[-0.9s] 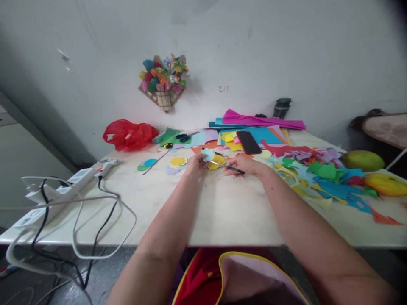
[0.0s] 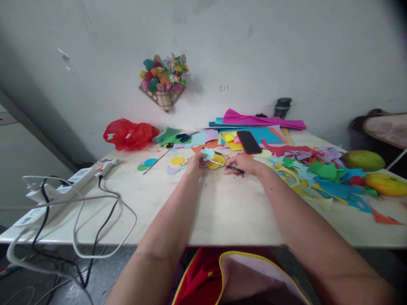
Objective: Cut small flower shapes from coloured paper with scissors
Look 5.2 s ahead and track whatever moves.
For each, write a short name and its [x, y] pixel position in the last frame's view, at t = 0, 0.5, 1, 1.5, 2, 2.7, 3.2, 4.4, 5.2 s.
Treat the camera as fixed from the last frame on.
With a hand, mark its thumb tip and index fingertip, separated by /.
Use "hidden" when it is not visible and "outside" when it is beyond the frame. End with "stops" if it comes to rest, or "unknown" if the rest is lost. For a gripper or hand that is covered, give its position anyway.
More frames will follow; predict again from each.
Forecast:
black-handled scissors: [227, 167] [228, 168] [230, 162] [223, 162] stops
right hand: [222, 176]/[226, 172] [224, 178]/[227, 174] [223, 168]/[231, 169] [214, 166]/[220, 166] [215, 163]/[219, 164] [216, 162]/[219, 164] [215, 164]/[219, 163] stops

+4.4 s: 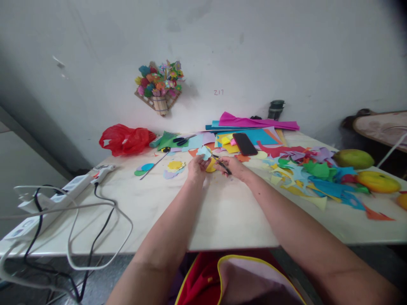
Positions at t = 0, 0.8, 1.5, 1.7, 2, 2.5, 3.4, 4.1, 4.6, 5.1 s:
black-handled scissors: [219, 162] [220, 162] [221, 161] [221, 161] [221, 161] [220, 161] [219, 161] [225, 154] [225, 154] [222, 161]
light blue paper flower: [203, 152] [204, 154] [207, 154] [207, 154] [209, 154] [208, 154] [206, 156] [216, 166] [215, 160] [205, 155]
left hand: [203, 155]/[202, 152] [204, 154]/[202, 152] [206, 155]/[203, 153] [206, 155]/[203, 154] [207, 155]/[203, 154] [207, 155]/[204, 154] [205, 156]/[203, 154] [216, 165]/[211, 164] [216, 161]/[212, 160] [206, 157]/[204, 155]
right hand: [211, 169]/[215, 165] [212, 169]/[216, 166] [214, 164]/[217, 164] [213, 163]/[217, 164] [213, 164]/[216, 163] [211, 166]/[215, 163] [210, 167]/[216, 164] [218, 163]/[221, 155] [217, 160]/[222, 154] [214, 164]/[218, 164]

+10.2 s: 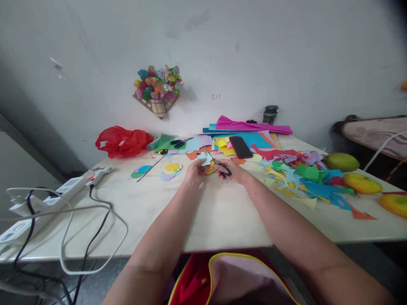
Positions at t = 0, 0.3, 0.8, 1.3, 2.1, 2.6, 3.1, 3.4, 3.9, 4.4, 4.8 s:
black-handled scissors: [218, 164] [217, 164] [216, 163] [215, 162] [215, 162] [214, 163] [228, 153] [225, 153] [223, 155] [225, 161] [220, 167]
light blue paper flower: [204, 158] [205, 158] [205, 157] [205, 156] [205, 156] [204, 157] [210, 161] [213, 165] [213, 165] [206, 159] [207, 159]
left hand: [206, 160]/[204, 157] [206, 160]/[204, 158] [207, 159]/[204, 158] [207, 158]/[202, 160] [207, 158]/[203, 162] [206, 157]/[202, 162] [210, 162]/[208, 160] [214, 166]/[210, 165] [215, 167]/[213, 164] [209, 157]/[204, 162] [211, 158]/[205, 162]
right hand: [211, 166]/[215, 169] [211, 166]/[215, 169] [210, 165]/[214, 168] [209, 164]/[213, 167] [206, 164]/[212, 166] [204, 165]/[210, 166] [217, 156]/[223, 155] [217, 161]/[220, 155] [215, 164]/[218, 156] [218, 165]/[222, 163] [219, 172]/[220, 168]

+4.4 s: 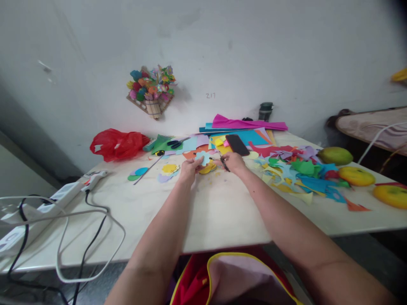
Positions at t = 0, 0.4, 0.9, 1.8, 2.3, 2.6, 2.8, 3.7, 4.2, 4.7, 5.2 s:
black-handled scissors: [222, 160] [217, 166] [218, 170] [218, 170] [218, 170] [218, 170] [215, 167] [222, 158] [220, 157] [218, 155] [217, 161]
light blue paper flower: [203, 158] [204, 158] [209, 160] [220, 153] hidden hidden hidden hidden hidden hidden hidden
yellow paper flower: hidden hidden hidden [209, 163] [206, 161] [202, 159] [201, 158] [202, 158] [209, 163] [206, 160] [199, 156]
left hand: [206, 157]/[201, 162] [207, 157]/[202, 162] [211, 160]/[202, 168] [214, 164]/[209, 167] [209, 161]/[207, 163] [206, 160]/[203, 162] [205, 159]/[201, 163] [206, 158]/[204, 161] [212, 163]/[209, 166] [210, 161]/[208, 160] [205, 156]/[202, 158]
right hand: [216, 164]/[219, 162] [217, 171]/[218, 167] [216, 157]/[216, 162] [225, 151]/[224, 157] [240, 157]/[241, 155] [226, 158]/[227, 156] [216, 170]/[217, 164] [215, 157]/[217, 156] [212, 162]/[216, 156] [211, 163]/[215, 156] [209, 162]/[213, 163]

